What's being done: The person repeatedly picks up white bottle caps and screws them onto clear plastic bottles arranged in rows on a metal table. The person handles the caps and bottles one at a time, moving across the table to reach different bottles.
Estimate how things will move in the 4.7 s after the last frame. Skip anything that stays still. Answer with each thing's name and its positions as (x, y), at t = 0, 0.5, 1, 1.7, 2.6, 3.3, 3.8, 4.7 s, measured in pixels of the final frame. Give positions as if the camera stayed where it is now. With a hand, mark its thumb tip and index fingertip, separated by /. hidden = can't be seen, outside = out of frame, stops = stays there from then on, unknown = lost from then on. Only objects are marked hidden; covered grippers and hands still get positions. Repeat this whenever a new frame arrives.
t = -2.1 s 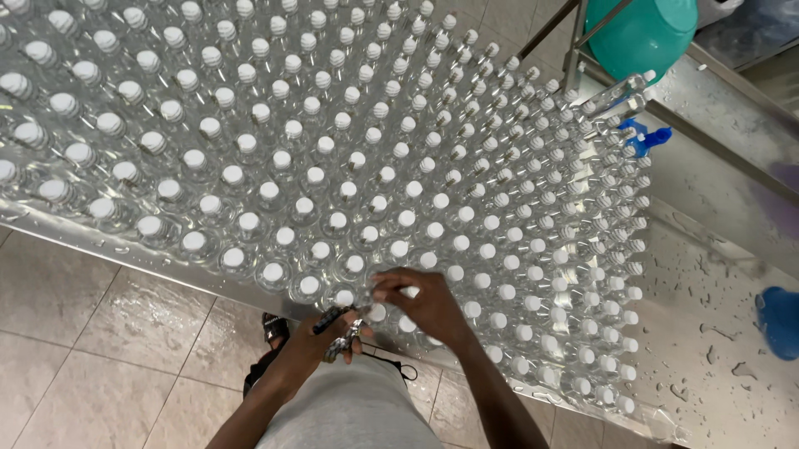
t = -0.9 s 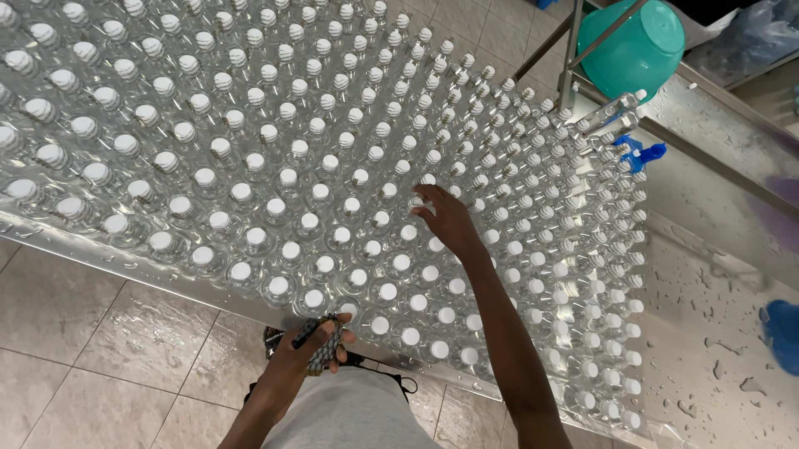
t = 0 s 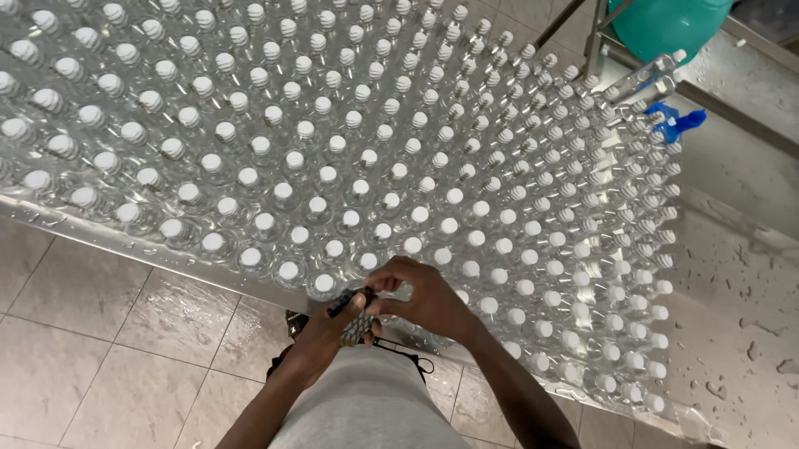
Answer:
left hand: (362, 295)/(383, 312) (380, 309)/(395, 322) (364, 303)/(382, 297) (355, 306)/(373, 296) (357, 309)/(375, 303) (361, 309)/(377, 302) (354, 310)/(369, 298) (364, 307)/(383, 301)
right hand: (369, 308)/(366, 285) (388, 305)/(376, 298) (426, 213)/(425, 196) (416, 214)/(418, 200) (418, 224)/(416, 206) stops

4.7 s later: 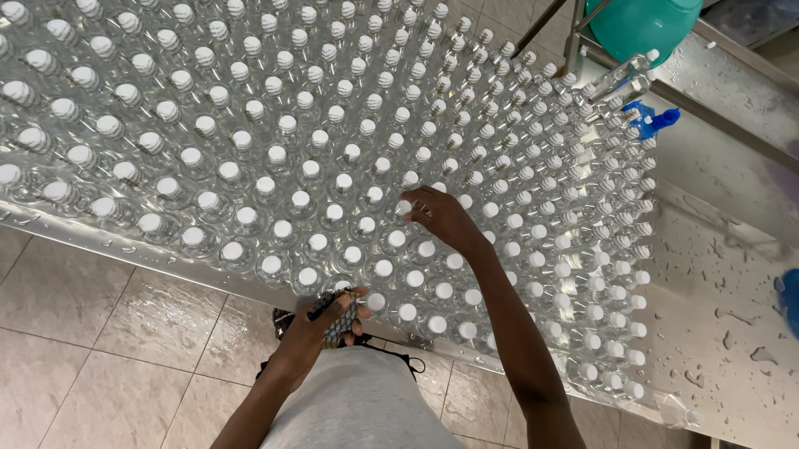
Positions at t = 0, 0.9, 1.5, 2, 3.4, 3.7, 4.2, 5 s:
bundle of patterned plastic cap seals: (338, 318) (351, 313) (347, 312) (341, 310) (401, 328) (387, 339) (333, 341) (298, 341)
clear plastic cap seal: hidden hidden (376, 285) (393, 232) hidden hidden hidden hidden
clear plastic cap seal: hidden hidden hidden hidden hidden (410, 298) (382, 262) (382, 268)
left hand: (348, 297)/(367, 291) (359, 295)/(378, 308) (358, 296)/(374, 308) (349, 292)/(366, 303) (409, 310)/(422, 326) (394, 320)/(409, 327) (338, 320)/(359, 319) (304, 324)/(328, 322)
right hand: (406, 215)/(400, 200) (368, 289)/(366, 271) (380, 280)/(379, 270) (394, 230)/(393, 216) (412, 309)/(407, 291) (415, 298)/(406, 280) (392, 273)/(380, 259) (379, 279)/(379, 260)

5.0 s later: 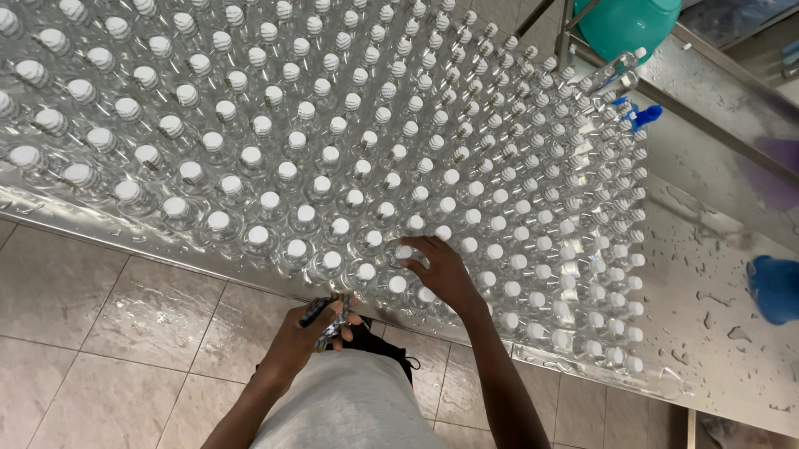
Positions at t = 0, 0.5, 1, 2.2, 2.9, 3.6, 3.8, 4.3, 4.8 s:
bundle of patterned plastic cap seals: (331, 321) (361, 325) (373, 331) (381, 310) (373, 317) (385, 331) (397, 332) (402, 327) (405, 323)
left hand: (338, 304)/(357, 303) (372, 310)/(387, 327) (390, 315)/(398, 319) (388, 298)/(397, 295) (372, 304)/(377, 296) (393, 320)/(403, 315) (412, 325)/(420, 320) (412, 315)/(420, 312) (414, 310)/(415, 294)
right hand: (401, 263)/(400, 244) (378, 317)/(372, 292) (409, 278)/(409, 263) (414, 292)/(397, 276) (398, 295)/(395, 274) (413, 316)/(415, 282) (418, 325)/(413, 296) (435, 282)/(434, 272) (427, 286)/(424, 276)

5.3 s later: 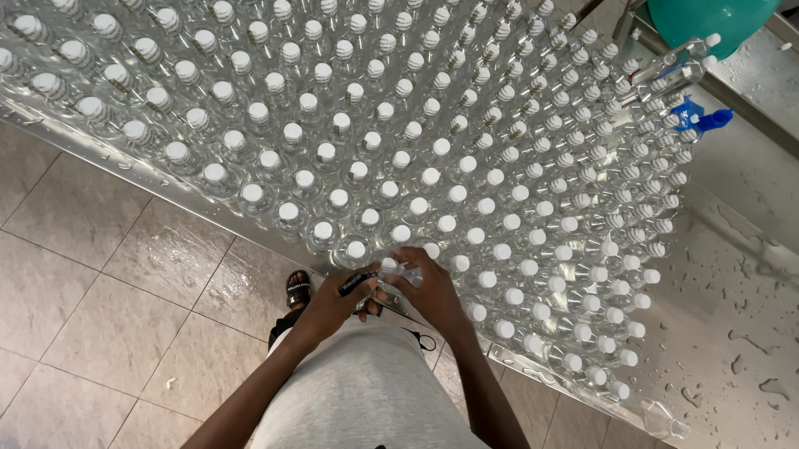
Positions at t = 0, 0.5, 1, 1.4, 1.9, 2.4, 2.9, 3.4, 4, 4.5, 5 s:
bundle of patterned plastic cap seals: (361, 289) (350, 292) (351, 290) (352, 293) (349, 293) (353, 292) (366, 290) (369, 294) (388, 316) (422, 335) (453, 341)
left hand: (374, 280)/(381, 260) (357, 268)/(372, 259) (344, 260)/(376, 262) (343, 257)/(381, 268) (342, 249)/(380, 275) (348, 255)/(382, 283) (373, 277)/(382, 266) (383, 289)/(387, 289) (400, 278)/(420, 303) (444, 311)/(453, 325) (471, 327)/(470, 340)
right hand: (385, 277)/(398, 249) (384, 276)/(383, 254) (386, 282)/(393, 246) (359, 300)/(357, 283) (350, 304)/(344, 288) (354, 309)/(356, 304) (402, 267)/(408, 258) (400, 272)/(407, 262) (409, 295)/(411, 285) (455, 314)/(453, 306) (561, 365)/(555, 354)

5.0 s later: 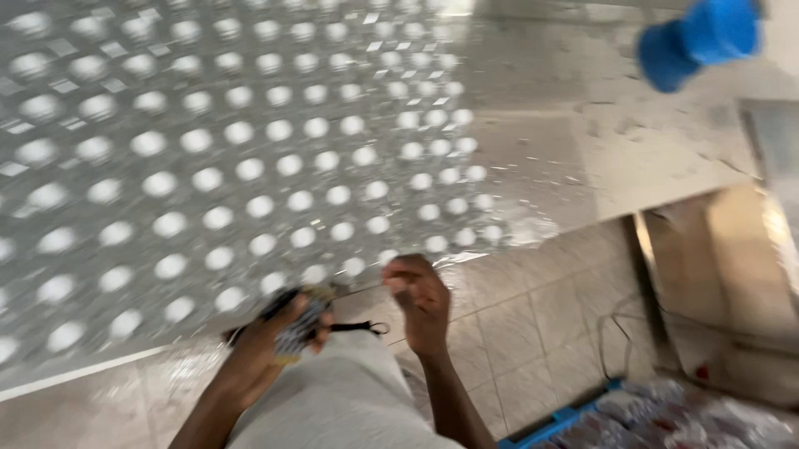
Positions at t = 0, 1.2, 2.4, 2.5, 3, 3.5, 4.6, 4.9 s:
bundle of patterned plastic cap seals: (300, 326) (326, 311) (210, 350) (207, 359) (177, 358) (138, 366) (147, 351) (169, 343)
clear plastic cap seal: hidden hidden hidden hidden (204, 305) (165, 240) hidden hidden
left hand: (305, 301)/(322, 307) (318, 282)/(345, 280) (202, 320)/(243, 320) (202, 329)/(245, 322) (172, 334)/(211, 326) (117, 340)/(159, 321) (124, 327)/(169, 307) (148, 314)/(199, 305)
right hand: (391, 281)/(387, 271) (535, 193)/(558, 169) (374, 247)/(359, 235) (262, 309)/(252, 293) (205, 303)/(207, 290) (165, 239)/(150, 227) (163, 281)/(149, 261) (163, 309)/(155, 289)

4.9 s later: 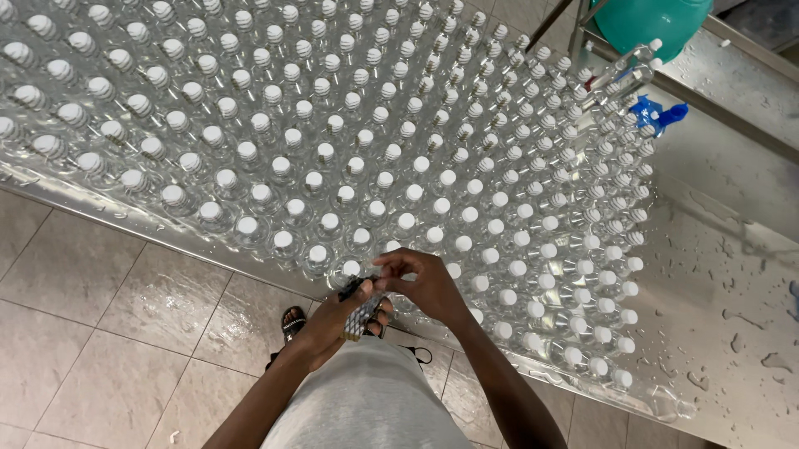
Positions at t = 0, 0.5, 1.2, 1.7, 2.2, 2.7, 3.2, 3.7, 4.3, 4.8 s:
bundle of patterned plastic cap seals: (361, 309) (365, 311) (348, 306) (348, 303) (348, 303) (356, 304) (377, 312) (391, 317) (349, 299) (327, 284)
clear plastic cap seal: hidden (393, 273) (407, 216) (407, 218) (407, 220) (407, 220) hidden hidden hidden hidden
left hand: (369, 281)/(389, 295) (377, 288)/(389, 309) (355, 280)/(373, 284) (357, 280)/(373, 284) (355, 279)/(373, 282) (362, 281)/(380, 281) (387, 286)/(400, 299) (394, 293)/(407, 293) (356, 272)/(373, 274) (335, 260)/(356, 267)
right hand: (375, 284)/(374, 266) (396, 278)/(393, 263) (415, 207)/(408, 200) (415, 218)/(407, 211) (410, 229)/(401, 212) (407, 231)/(401, 205) (392, 286)/(385, 266) (426, 192)/(421, 183) (413, 194)/(418, 186) (412, 199)/(407, 183)

